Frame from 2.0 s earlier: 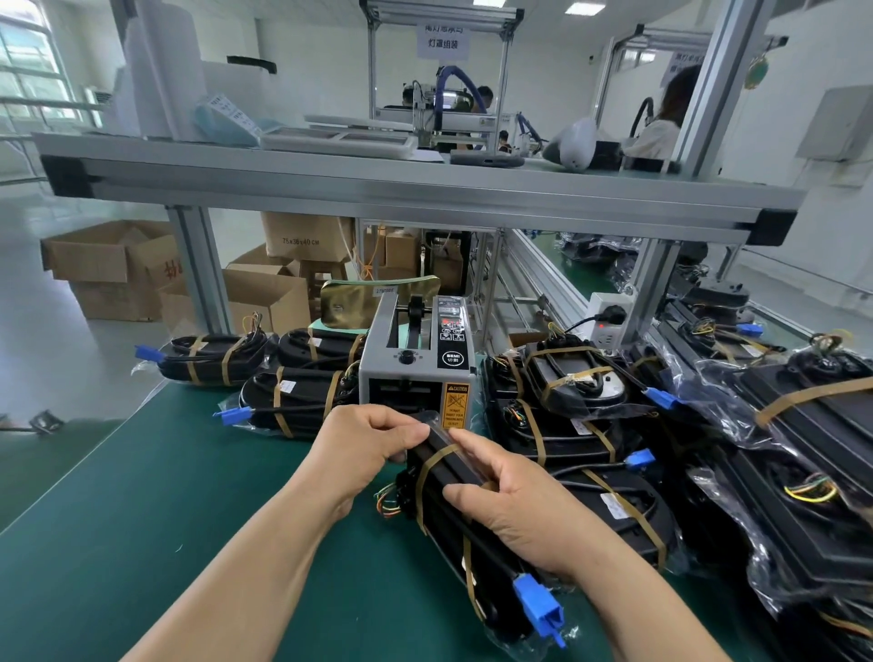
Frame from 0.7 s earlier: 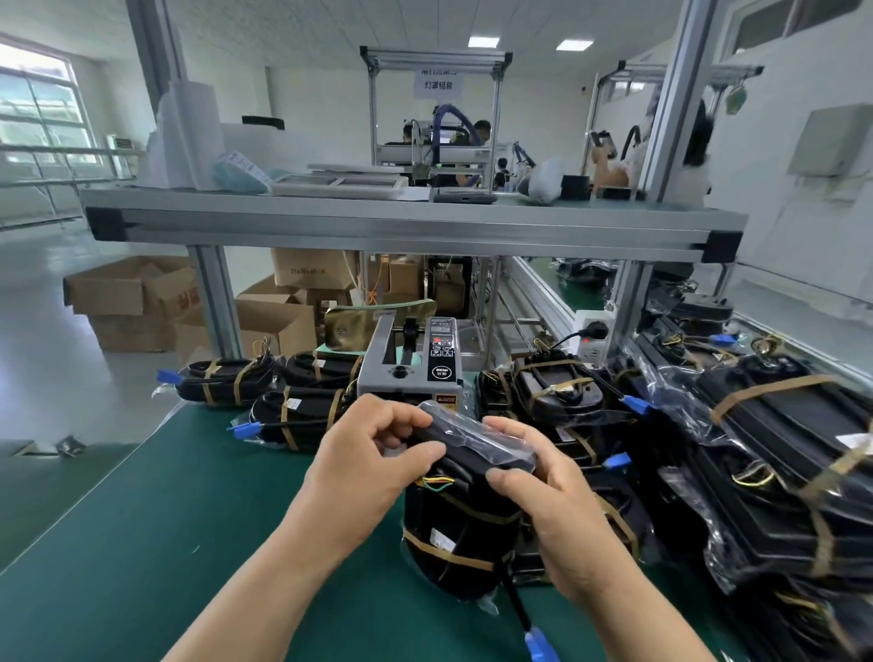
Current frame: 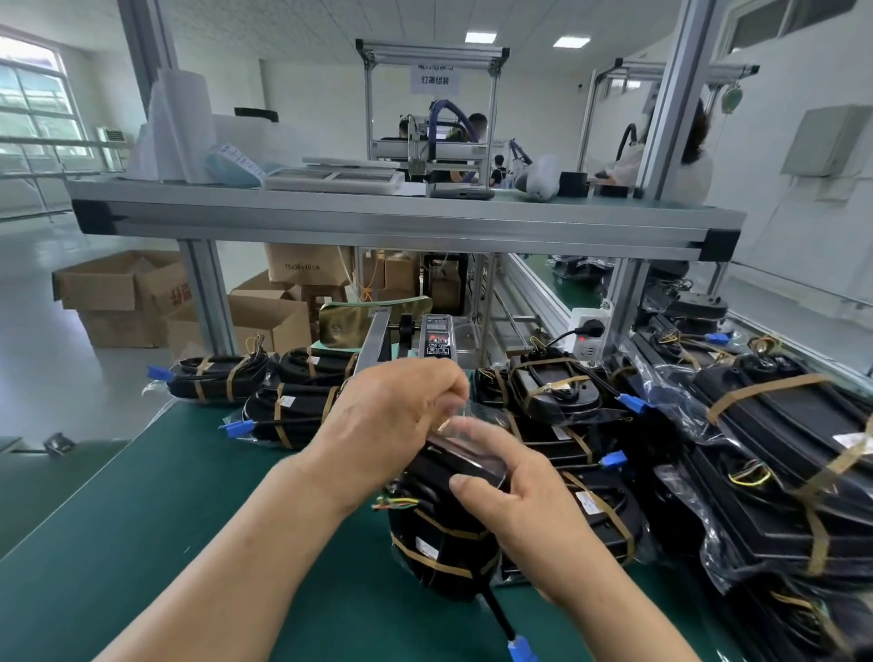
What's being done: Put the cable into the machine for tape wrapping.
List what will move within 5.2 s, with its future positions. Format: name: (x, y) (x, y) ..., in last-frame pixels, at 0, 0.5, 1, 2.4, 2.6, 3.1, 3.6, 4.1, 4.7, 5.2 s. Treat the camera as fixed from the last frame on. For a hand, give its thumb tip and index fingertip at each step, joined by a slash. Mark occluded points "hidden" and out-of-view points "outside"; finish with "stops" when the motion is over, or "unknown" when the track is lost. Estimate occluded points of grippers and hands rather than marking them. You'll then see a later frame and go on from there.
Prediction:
black lamp unit with strapped cable and blue plug: (447, 516) (474, 506) (458, 498) (437, 516) (437, 517) (438, 517) (439, 518) (438, 508) (438, 504) (424, 523)
left hand: (458, 395)/(462, 403) (375, 377)/(387, 388) (391, 410)/(395, 420) (441, 436)/(428, 452) (440, 434)/(429, 452) (435, 436)/(424, 437) (456, 431)/(427, 416) (436, 443)/(401, 434) (432, 512)/(426, 450) (419, 530)/(427, 452)
right hand: (457, 486)/(439, 430) (517, 437)/(490, 439) (520, 439)/(486, 428) (478, 434)/(433, 432) (478, 439)/(432, 438) (477, 440)/(430, 448) (478, 436)/(430, 445) (480, 444)/(440, 435) (515, 465)/(476, 449) (475, 485)/(475, 445)

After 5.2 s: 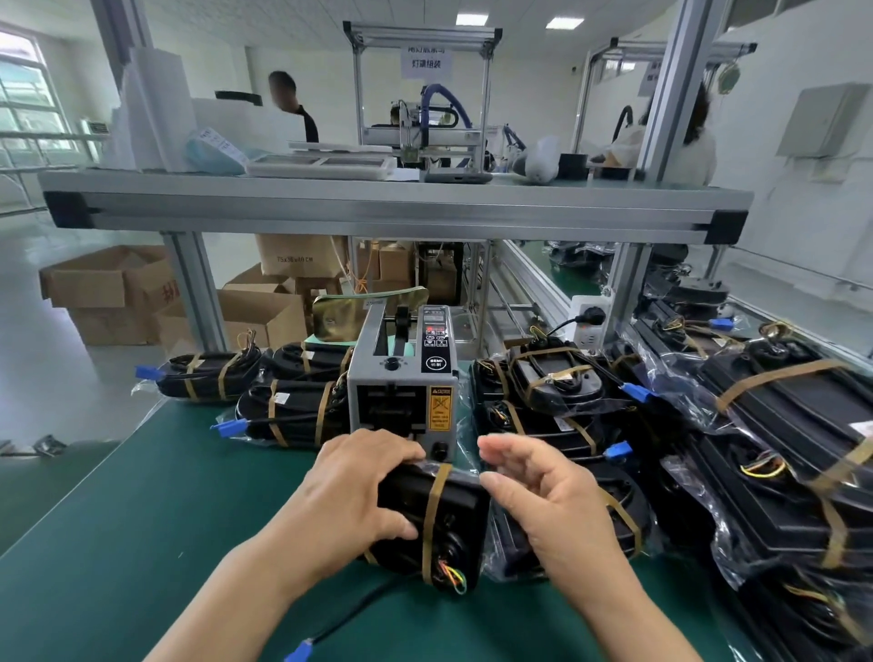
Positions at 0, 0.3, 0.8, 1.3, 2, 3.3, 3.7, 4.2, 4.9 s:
black lamp unit with strapped cable and blue plug: (426, 523) (429, 527) (423, 524) (428, 522) (436, 530) (438, 566) stops
left hand: (421, 530)/(427, 449) (419, 540)/(428, 454) (381, 511)/(428, 447) (381, 410)/(387, 415) (395, 396)/(392, 402) (465, 521)/(452, 545) (465, 521)/(443, 546) (464, 511)/(433, 509) (465, 533)/(433, 510)
right hand: (478, 483)/(478, 442) (486, 467)/(476, 476) (495, 462)/(485, 482) (515, 478)/(502, 495) (513, 496)/(503, 516) (496, 499)/(489, 530) stops

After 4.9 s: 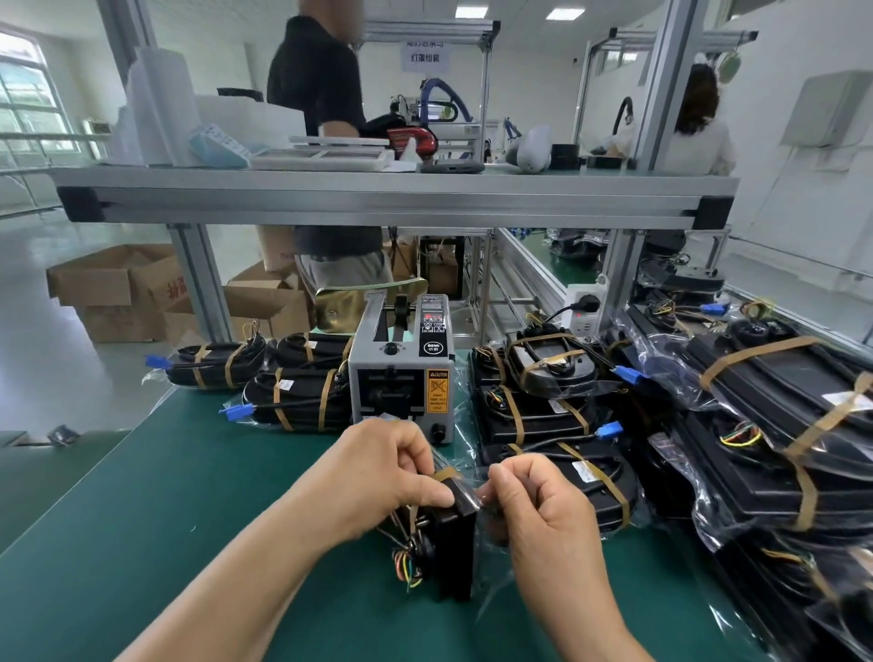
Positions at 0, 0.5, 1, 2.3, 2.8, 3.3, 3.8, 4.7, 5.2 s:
black lamp unit with strapped cable and blue plug: (436, 527) (437, 520) (422, 503) (427, 503) (437, 496) (439, 500) (437, 504) (431, 512) (431, 514)
left hand: (459, 500)/(429, 479) (444, 482)/(438, 479) (387, 436)/(397, 436) (388, 410)/(391, 416) (380, 396)/(390, 402) (392, 387)/(394, 394) (391, 385)/(392, 395) (413, 428)/(407, 444) (399, 443)/(393, 455)
right hand: (491, 467)/(483, 497) (462, 467)/(470, 475) (393, 452)/(407, 442) (399, 422)/(405, 431) (436, 420)/(434, 435) (430, 416)/(445, 440) (431, 416)/(446, 441) (418, 425)/(427, 444) (416, 425)/(425, 445)

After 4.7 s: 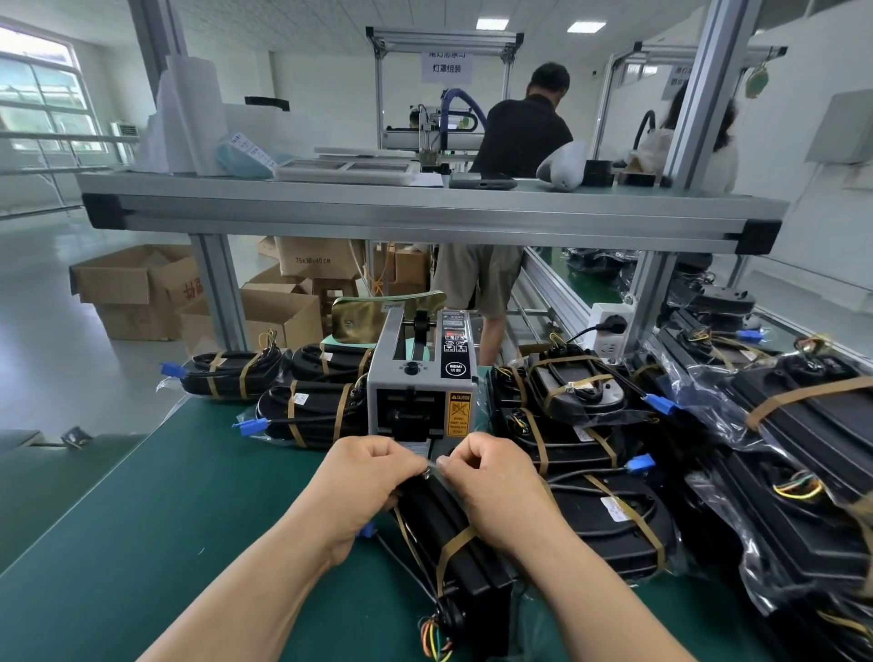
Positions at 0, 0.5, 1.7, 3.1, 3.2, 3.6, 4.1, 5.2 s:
black lamp unit with strapped cable and blue plug: (453, 553) (452, 553) (450, 554) (455, 561) (457, 560) (366, 560) (160, 458) (187, 419)
left hand: (437, 461)/(429, 476) (420, 472)/(413, 486) (420, 473)/(412, 481) (388, 470)/(390, 454) (373, 478)/(360, 459) (302, 502)/(323, 512) (96, 423)/(92, 474) (156, 409)/(138, 430)
right hand: (440, 454)/(449, 476) (438, 454)/(447, 476) (432, 455)/(444, 478) (424, 504)/(432, 488) (434, 495)/(433, 489) (356, 476)/(346, 455) (207, 490)/(248, 462) (201, 462)/(249, 424)

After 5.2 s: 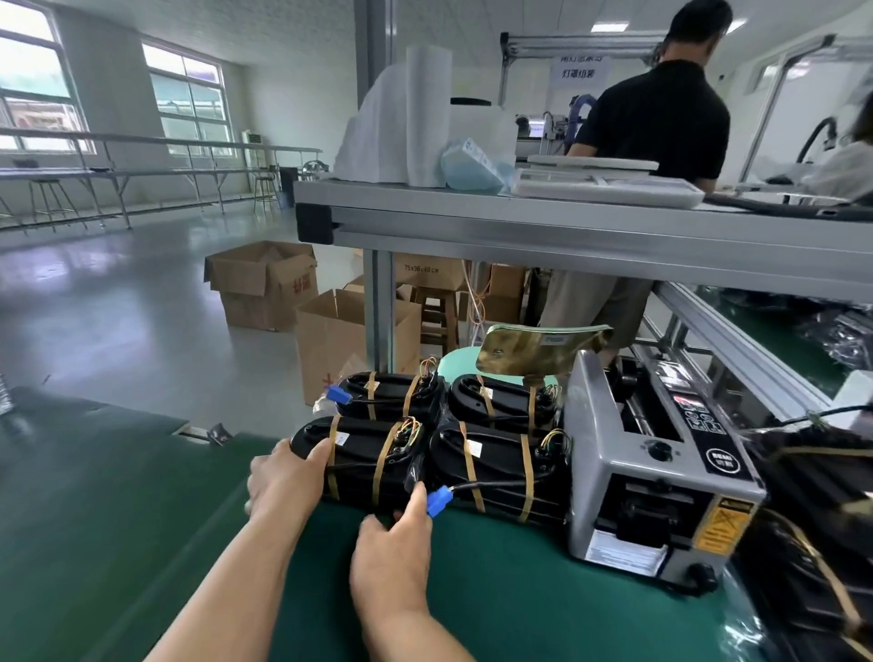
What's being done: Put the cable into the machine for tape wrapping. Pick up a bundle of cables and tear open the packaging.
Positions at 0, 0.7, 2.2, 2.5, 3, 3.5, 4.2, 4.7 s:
black lamp unit with strapped cable and blue plug: (362, 461) (382, 480) stops
black lamp unit with strapped cable and blue plug: (825, 471) (825, 471) outside outside outside outside outside outside
left hand: (322, 438)/(298, 455) (732, 570)/(715, 538) outside outside outside outside (855, 582)/outside outside
right hand: (378, 519)/(420, 474) outside/(751, 648) outside outside outside outside outside outside

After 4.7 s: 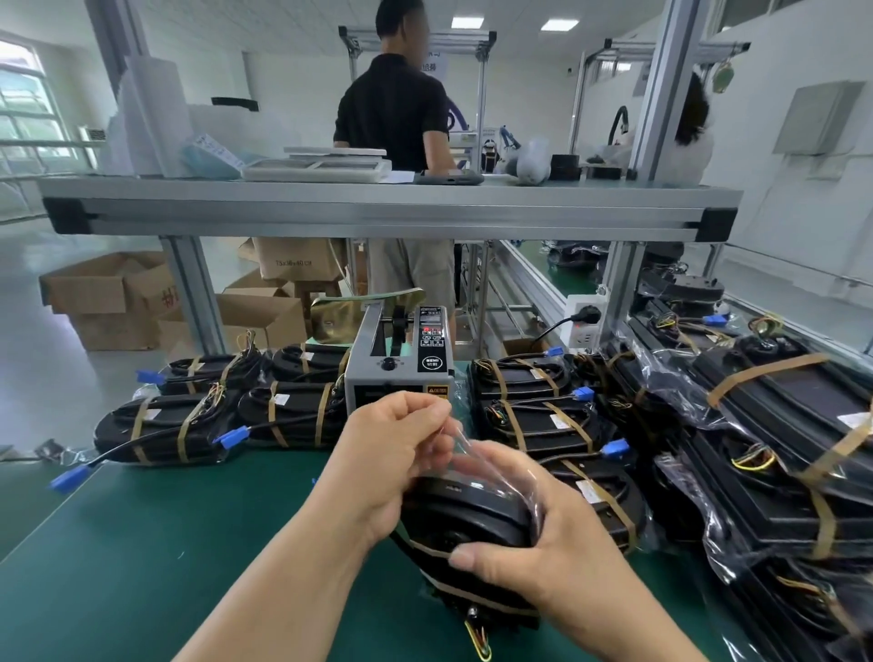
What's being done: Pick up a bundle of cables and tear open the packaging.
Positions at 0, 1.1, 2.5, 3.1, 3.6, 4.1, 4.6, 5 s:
black lamp unit with strapped cable and blue plug: (468, 539) (465, 523) (450, 502) (440, 504) (442, 504) (431, 509) stops
left hand: (445, 405)/(453, 415) (395, 403)/(398, 409) (388, 404)/(380, 403) (391, 404)/(392, 409) (370, 413)/(362, 415) (406, 432)/(399, 452) (412, 426)/(427, 444) (401, 422)/(412, 422)
right hand: (443, 579)/(455, 447) (427, 550)/(454, 455) (424, 477)/(446, 418) (414, 485)/(439, 422) (413, 490)/(439, 425) (397, 510)/(418, 435) stops

